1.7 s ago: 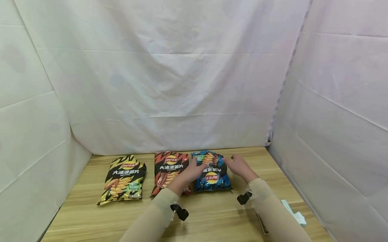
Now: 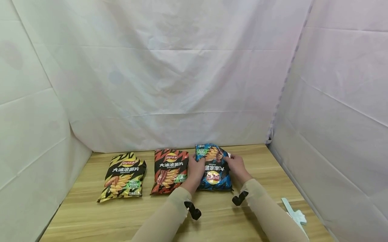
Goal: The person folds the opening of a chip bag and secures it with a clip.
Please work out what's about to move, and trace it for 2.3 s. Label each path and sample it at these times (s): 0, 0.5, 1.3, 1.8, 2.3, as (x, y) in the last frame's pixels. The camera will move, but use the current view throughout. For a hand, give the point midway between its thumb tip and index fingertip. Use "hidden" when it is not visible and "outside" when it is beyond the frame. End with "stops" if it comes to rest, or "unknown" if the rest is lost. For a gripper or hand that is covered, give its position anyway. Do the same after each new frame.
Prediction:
left hand: (199, 155) (203, 154) (208, 155) (204, 152) (203, 152)

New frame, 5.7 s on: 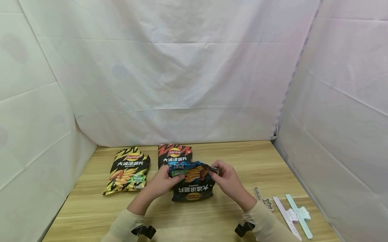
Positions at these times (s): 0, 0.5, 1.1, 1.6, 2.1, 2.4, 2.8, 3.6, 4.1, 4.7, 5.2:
left hand: (186, 173) (185, 169) (191, 168) (196, 168) (196, 167) (197, 167) (197, 167) (199, 167) (198, 172) (200, 167) (196, 169)

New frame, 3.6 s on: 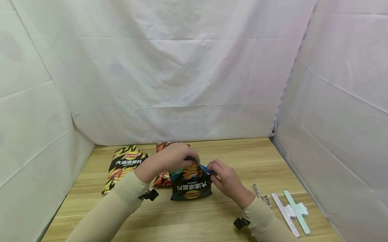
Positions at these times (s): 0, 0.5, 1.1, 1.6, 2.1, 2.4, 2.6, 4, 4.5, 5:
right hand: (210, 173) (208, 177) (209, 175) (209, 173) (209, 173) (211, 174) (211, 174) (265, 193) (266, 203) (265, 203)

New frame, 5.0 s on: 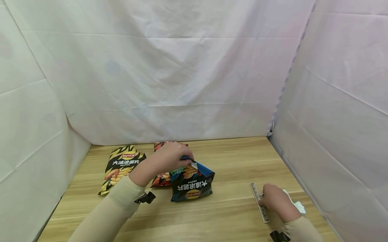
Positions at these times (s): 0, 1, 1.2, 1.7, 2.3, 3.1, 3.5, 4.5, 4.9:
grey patterned bag clip: (260, 202) (243, 178) (238, 173) (229, 170) (222, 169) (211, 169) (207, 169) (205, 168) (204, 168)
right hand: (264, 203) (245, 178) (241, 173) (233, 171) (226, 171) (216, 172) (211, 171) (208, 169) (209, 168)

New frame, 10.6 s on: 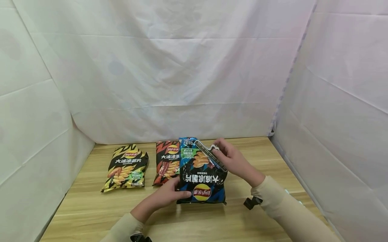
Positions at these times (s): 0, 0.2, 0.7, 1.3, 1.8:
blue chip bag: (202, 172) (204, 170) (208, 165) (224, 154) (233, 148)
grey patterned bag clip: (211, 154) (212, 151) (215, 147) (229, 137) (235, 132)
left hand: (191, 186) (192, 186) (195, 179) (216, 166) (224, 161)
right hand: (213, 150) (214, 147) (217, 142) (231, 133) (237, 128)

